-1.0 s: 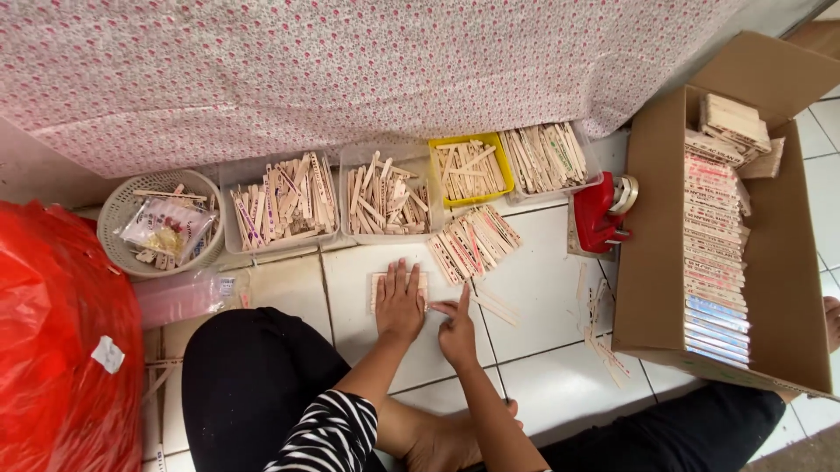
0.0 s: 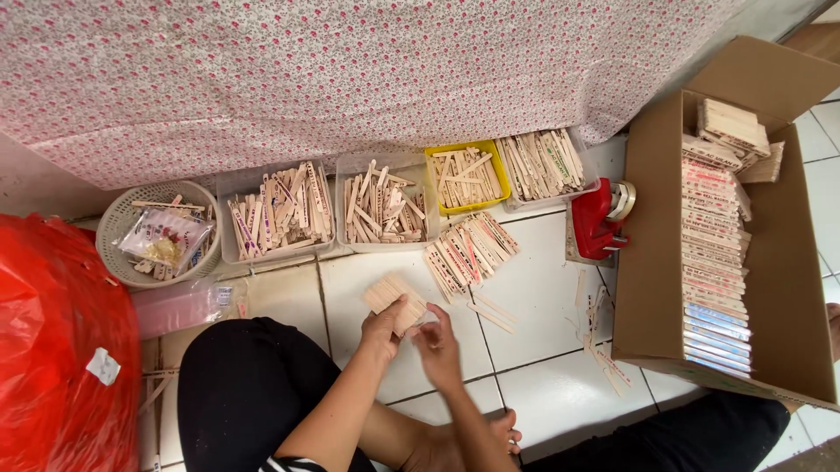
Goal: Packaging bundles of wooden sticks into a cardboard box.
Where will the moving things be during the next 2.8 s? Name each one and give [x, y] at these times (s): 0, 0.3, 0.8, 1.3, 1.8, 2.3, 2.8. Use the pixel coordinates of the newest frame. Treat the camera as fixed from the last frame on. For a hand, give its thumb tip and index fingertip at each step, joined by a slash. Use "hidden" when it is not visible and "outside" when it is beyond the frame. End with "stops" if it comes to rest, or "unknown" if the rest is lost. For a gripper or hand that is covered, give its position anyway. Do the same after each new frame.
clear plastic packet of wooden sticks: [395, 303] [405, 289] [397, 288] [399, 289] [409, 297] [415, 306] [409, 302]
single wooden stick: [490, 319] [488, 315] [421, 320] [423, 319] [422, 319] hidden hidden
left hand: [405, 297]/[396, 295] [416, 285]/[400, 286] [411, 281]/[405, 290] [412, 284]/[403, 288] [423, 301]/[403, 296] [421, 313]/[434, 295] [417, 313]/[432, 294]
right hand: [419, 331]/[428, 309] [491, 327]/[490, 320] [433, 336]/[431, 327] [435, 338]/[434, 325] [431, 339]/[432, 331] [450, 337]/[450, 340] [439, 325]/[440, 324]

